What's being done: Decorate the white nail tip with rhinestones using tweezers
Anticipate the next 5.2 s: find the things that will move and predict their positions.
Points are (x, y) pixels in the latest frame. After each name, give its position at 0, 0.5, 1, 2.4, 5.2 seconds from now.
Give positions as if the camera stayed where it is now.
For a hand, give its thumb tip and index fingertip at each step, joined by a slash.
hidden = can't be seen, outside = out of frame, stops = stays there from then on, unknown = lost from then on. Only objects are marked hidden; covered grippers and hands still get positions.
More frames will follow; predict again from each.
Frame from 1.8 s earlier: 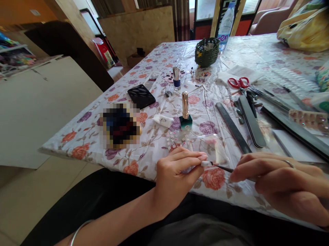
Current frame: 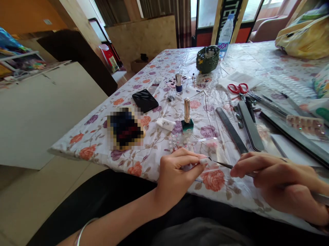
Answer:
thin silver nail art brush: (270, 180) (273, 181) (272, 181) (308, 172) (327, 166)
left hand: (205, 163)/(208, 165) (205, 163)/(209, 164) (205, 162)/(210, 165) (212, 162)/(209, 152) unknown
right hand: (285, 192)/(258, 194) (277, 192)/(257, 194) (278, 193)/(256, 195) (300, 162)/(271, 175) (288, 147)/(260, 163)

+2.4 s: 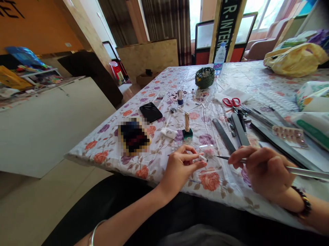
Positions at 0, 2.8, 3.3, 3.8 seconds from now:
thin silver nail art brush: (272, 167) (287, 163) (284, 163) (287, 165)
right hand: (268, 160)/(249, 171) (261, 150)/(244, 163) (261, 151)/(245, 165) (263, 154)/(247, 166)

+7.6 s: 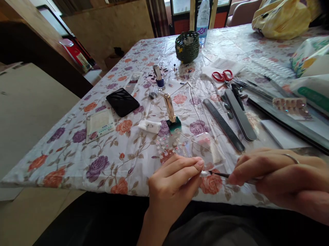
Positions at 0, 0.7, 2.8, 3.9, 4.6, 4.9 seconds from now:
thin silver nail art brush: (270, 184) (269, 186) (276, 174) (307, 116) (246, 78) (231, 91)
white nail tip on a small stand: (206, 173) (205, 173) (204, 169) (197, 160) stops
left hand: (202, 170)/(210, 171) (201, 171)/(208, 173) (198, 167)/(205, 174) (187, 174)/(187, 156) (171, 102)/(175, 86) (171, 99)/(173, 88)
right hand: (296, 205)/(261, 213) (299, 207)/(253, 208) (317, 173)/(280, 182) (249, 123)/(267, 115) (217, 84)/(227, 84) (206, 94)/(216, 95)

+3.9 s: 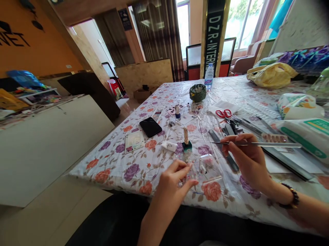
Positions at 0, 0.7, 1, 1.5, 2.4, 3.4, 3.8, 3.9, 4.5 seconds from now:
thin silver nail art brush: (256, 144) (228, 122) (222, 128) (218, 130) (214, 131) (225, 130) (233, 133) (234, 136) (233, 143)
left hand: (196, 178)/(196, 165) (188, 131)/(190, 122) (188, 129)/(190, 123) (183, 124)/(182, 116) (182, 123)/(182, 114) (189, 128)/(190, 122) (190, 131)/(191, 125) (189, 132)/(190, 123) (189, 163)/(192, 155)
right hand: (231, 146)/(239, 142) (213, 124)/(219, 124) (208, 128)/(214, 129) (203, 132)/(209, 131) (201, 133)/(207, 132) (211, 130)/(217, 131) (220, 135)/(225, 135) (223, 138)/(226, 137) (224, 147)/(225, 146)

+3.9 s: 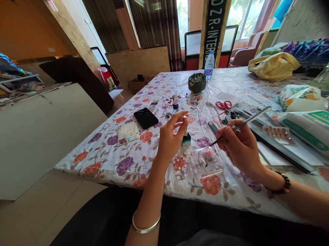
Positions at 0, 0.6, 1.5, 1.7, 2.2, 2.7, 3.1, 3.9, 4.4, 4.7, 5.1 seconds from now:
thin silver nail art brush: (240, 126) (238, 135) (233, 140) (231, 142) (228, 145) (225, 146) (227, 146) stops
left hand: (189, 122)/(190, 113) (188, 156)/(192, 147) (204, 169)/(204, 165) (203, 167)/(206, 168) stops
right hand: (226, 129)/(230, 128) (227, 139)/(229, 138) (222, 148)/(224, 139) (222, 151)/(223, 141) (219, 154)/(220, 142) (219, 153)/(220, 144) (220, 151)/(224, 141) (221, 151)/(224, 141) (221, 152)/(224, 140) (218, 154)/(221, 142) (220, 152)/(224, 141)

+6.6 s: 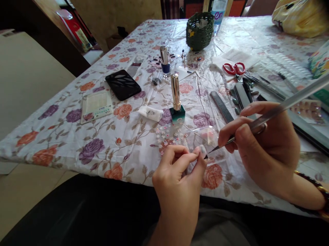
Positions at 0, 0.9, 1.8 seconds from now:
thin silver nail art brush: (265, 118) (276, 111) (280, 115)
right hand: (237, 131)/(244, 116) (234, 134)/(245, 117) (241, 132)/(255, 115)

